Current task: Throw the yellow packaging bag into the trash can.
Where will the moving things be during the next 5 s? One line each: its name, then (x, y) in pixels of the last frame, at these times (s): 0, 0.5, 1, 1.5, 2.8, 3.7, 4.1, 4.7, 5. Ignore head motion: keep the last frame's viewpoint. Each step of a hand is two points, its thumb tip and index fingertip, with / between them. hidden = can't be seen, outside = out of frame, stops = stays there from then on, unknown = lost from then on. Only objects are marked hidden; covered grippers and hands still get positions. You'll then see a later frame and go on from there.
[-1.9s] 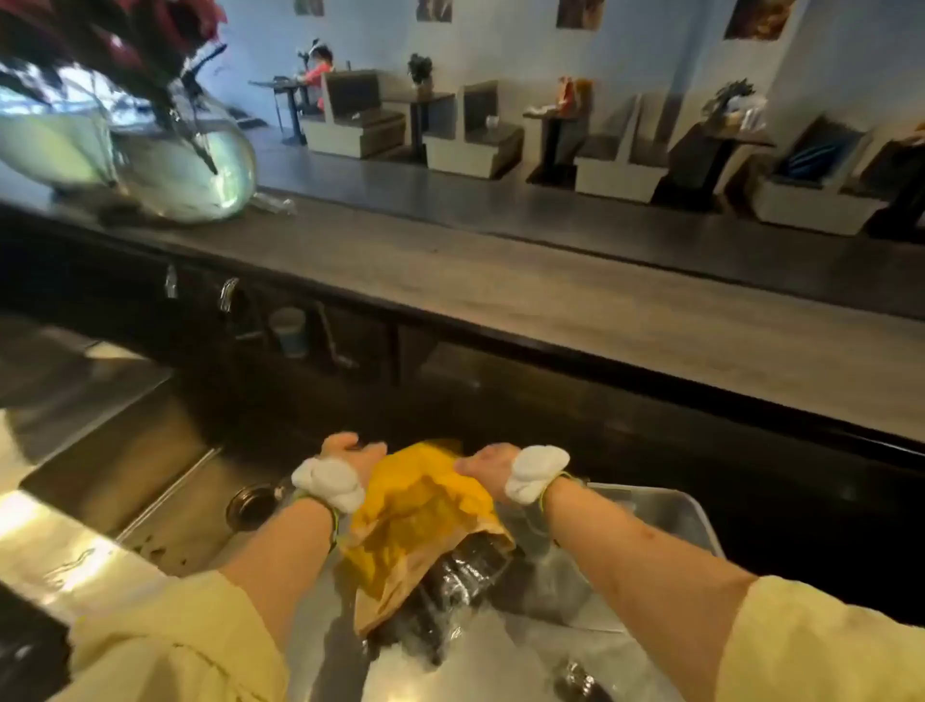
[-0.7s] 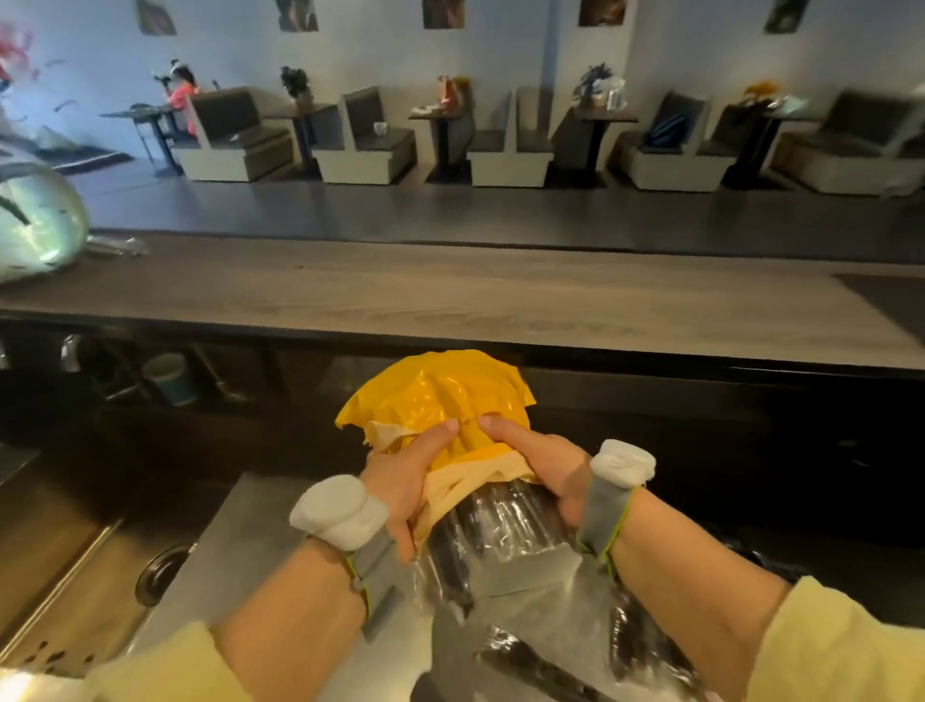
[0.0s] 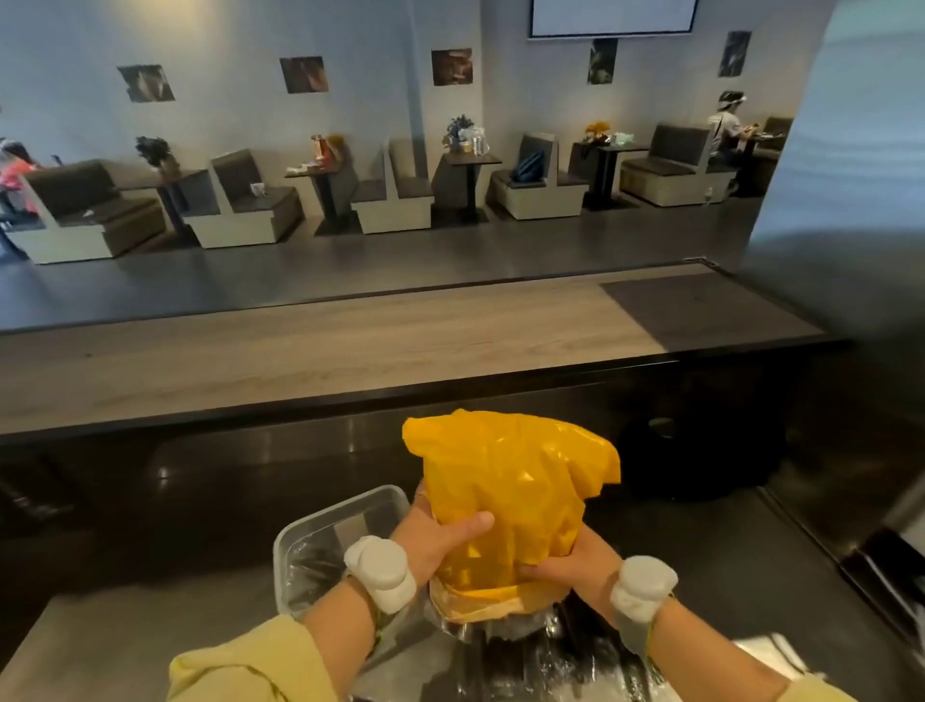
yellow packaging bag: (509, 499) (511, 502) (530, 472) (548, 437) outside outside outside outside outside
pile of wrapped black tableware: (509, 637) (514, 640) (525, 627) outside stops
left hand: (508, 511)/(458, 467) (500, 522)/(471, 481) (502, 473)/(487, 457) (503, 453)/(493, 436) outside outside outside outside outside
right hand: (506, 566)/(519, 507) (511, 570)/(518, 531) (543, 519)/(554, 527) (559, 467)/(575, 442) outside/(164, 699) outside outside outside outside

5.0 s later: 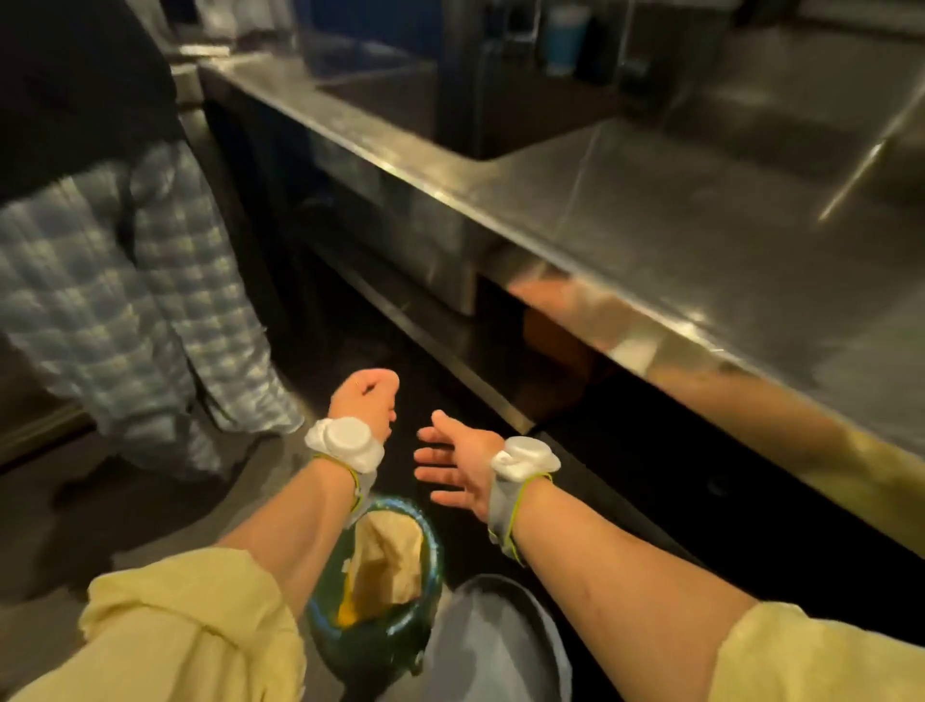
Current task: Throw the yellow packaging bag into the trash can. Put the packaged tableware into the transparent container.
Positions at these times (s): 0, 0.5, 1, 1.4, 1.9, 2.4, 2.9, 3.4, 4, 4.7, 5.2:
left hand: (392, 382)/(399, 388) outside outside outside outside outside outside outside outside outside outside
right hand: (433, 413)/(413, 437) outside outside outside outside outside outside outside outside outside outside

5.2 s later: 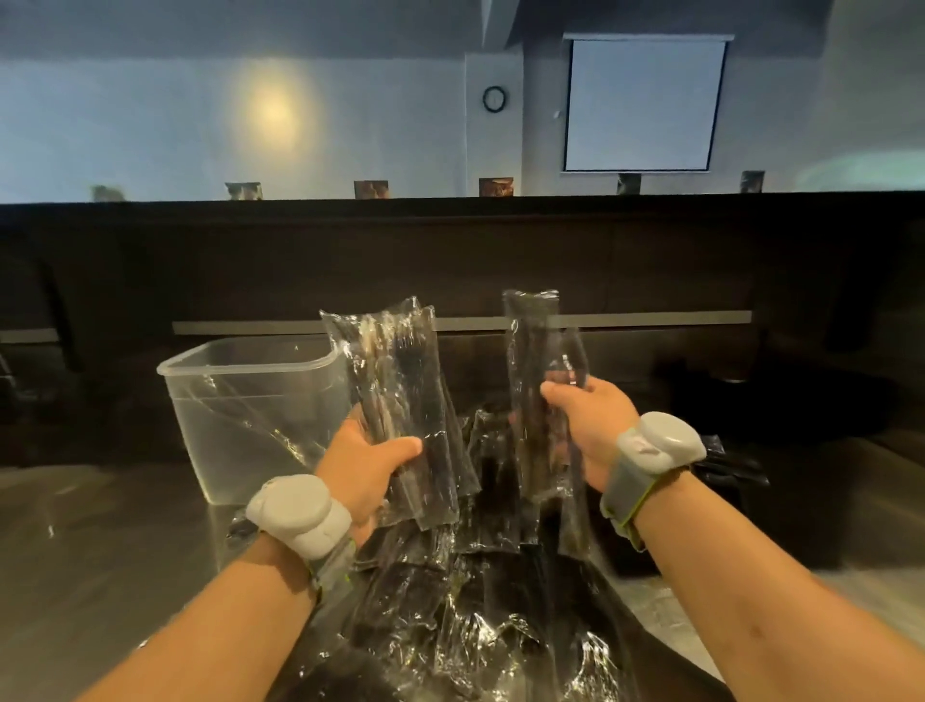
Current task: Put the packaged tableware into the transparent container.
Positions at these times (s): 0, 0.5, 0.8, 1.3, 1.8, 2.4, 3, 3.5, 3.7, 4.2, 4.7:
bunch of wrapped black tableware: (412, 420) (393, 404) (404, 408) (400, 419) (417, 414) (416, 417) (416, 381) (6, 193) (4, 285) outside outside
left hand: (427, 441)/(409, 415) (431, 418)/(414, 412) (397, 410)/(417, 437) (425, 419)/(410, 407) (445, 432)/(425, 412) (413, 399)/(415, 408) (255, 379)/(244, 391) (74, 326)/(94, 351) (21, 306)/(57, 324) outside/(3, 346) outside
right hand: (538, 382)/(529, 374) (414, 387)/(423, 401) (460, 378)/(455, 390) (458, 380)/(449, 390) (475, 346)/(463, 357) (445, 386)/(432, 383) (449, 336)/(429, 335) (205, 199)/(219, 194) (147, 321)/(164, 312) (85, 356)/(177, 365) (85, 325)/(98, 337)

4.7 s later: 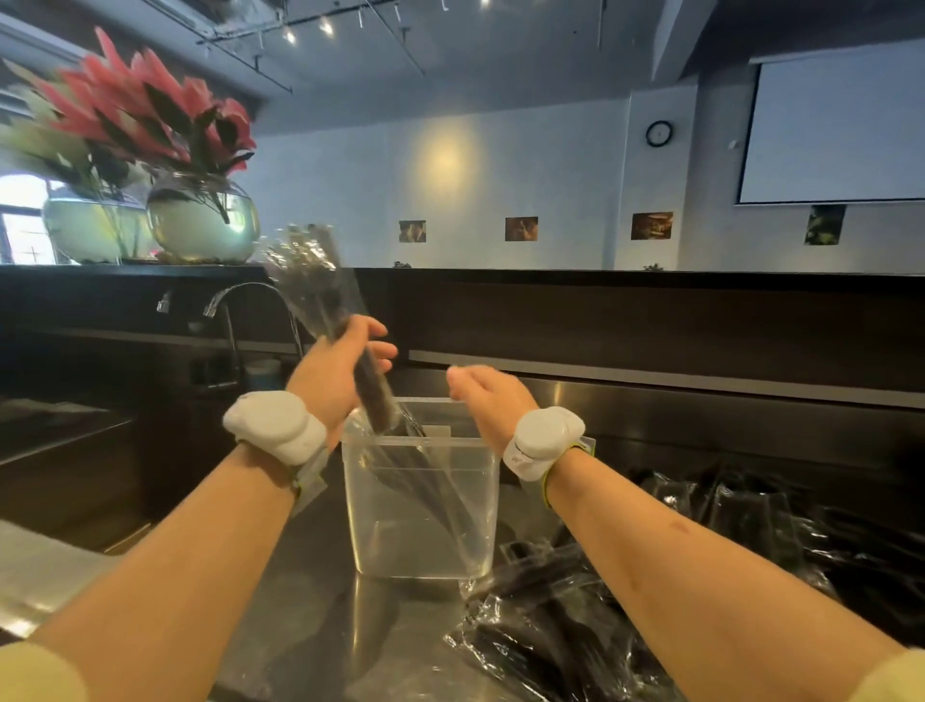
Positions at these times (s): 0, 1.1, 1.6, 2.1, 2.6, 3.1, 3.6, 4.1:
bunch of wrapped black tableware: (369, 384) (418, 370) (436, 393) (392, 459) stops
bunch of wrapped black tableware: hidden hidden hidden hidden hidden hidden (634, 601) (628, 462)
left hand: (363, 311)/(388, 332) (416, 353)/(408, 371) (446, 371)/(426, 412) (450, 386)/(448, 359) (439, 394)/(402, 411) (555, 476)/(561, 439) (604, 673)/(613, 596) (614, 480)/(615, 467)
right hand: (449, 369)/(441, 375) (469, 391)/(467, 380) (474, 404)/(482, 389) (483, 408)/(481, 409) (473, 417)/(465, 398) (540, 474)/(532, 476) (702, 535)/(680, 525) (748, 531)/(729, 519)

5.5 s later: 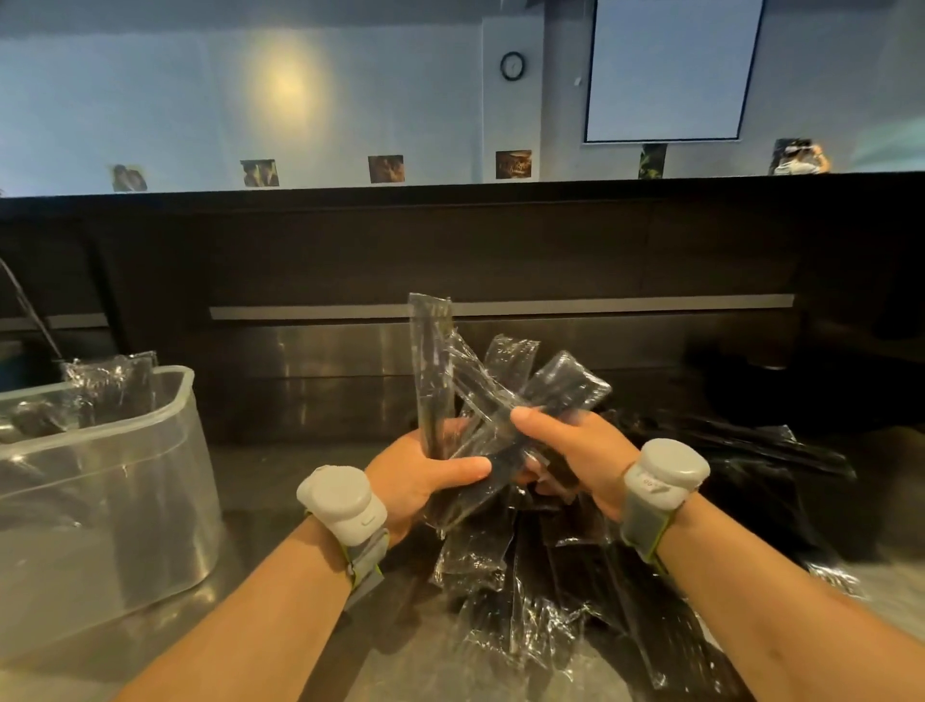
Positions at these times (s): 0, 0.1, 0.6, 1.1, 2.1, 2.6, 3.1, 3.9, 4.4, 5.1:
transparent plastic container: (94, 507) (94, 507) (94, 507) (94, 507) (94, 507) (94, 507) (94, 507) (94, 507) (94, 507) (61, 526)
bunch of wrapped black tableware: (484, 412) (486, 413) (485, 413) (459, 441) (450, 391) (462, 403) (165, 296) (99, 449) stops
left hand: (496, 461)/(495, 435) (486, 438)/(490, 432) (467, 446)/(478, 430) (470, 427)/(496, 440) (478, 434)/(466, 414) (460, 407)/(454, 388) (165, 307)/(151, 262) outside (28, 387)/(17, 411) (9, 477)/(45, 418)
right hand: (507, 414)/(502, 433) (512, 405)/(515, 434) (588, 351)/(587, 376) (476, 454)/(483, 438) (497, 417)/(492, 418) (487, 408)/(476, 424) (233, 311)/(258, 334) (77, 350)/(145, 314) (96, 378)/(120, 356) (149, 390)/(131, 382)

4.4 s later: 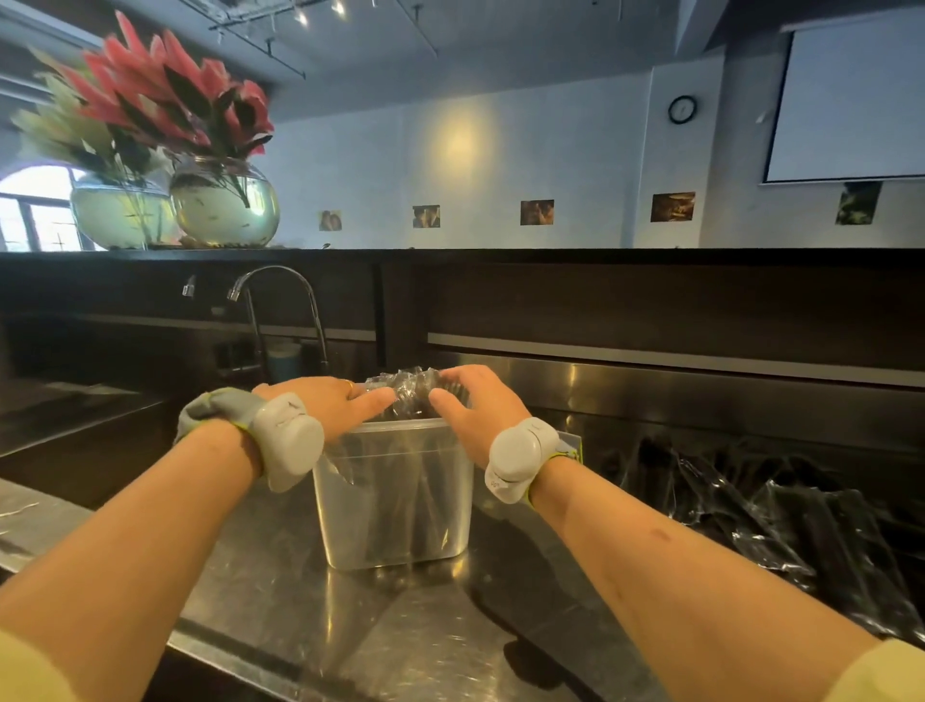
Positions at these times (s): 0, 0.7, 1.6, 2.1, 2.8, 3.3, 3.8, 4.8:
transparent plastic container: (395, 482) (399, 484) (425, 522) (452, 531) (456, 521) stops
left hand: (397, 384)/(367, 399) (404, 444)/(395, 407) (405, 409)/(418, 379) (402, 407)/(428, 381) (394, 360)/(410, 353) (520, 309)/(528, 280) (884, 639)/(748, 516) (704, 501)/(729, 494)
right hand: (433, 385)/(436, 370) (457, 398)/(444, 390) (480, 361)/(459, 345) unknown

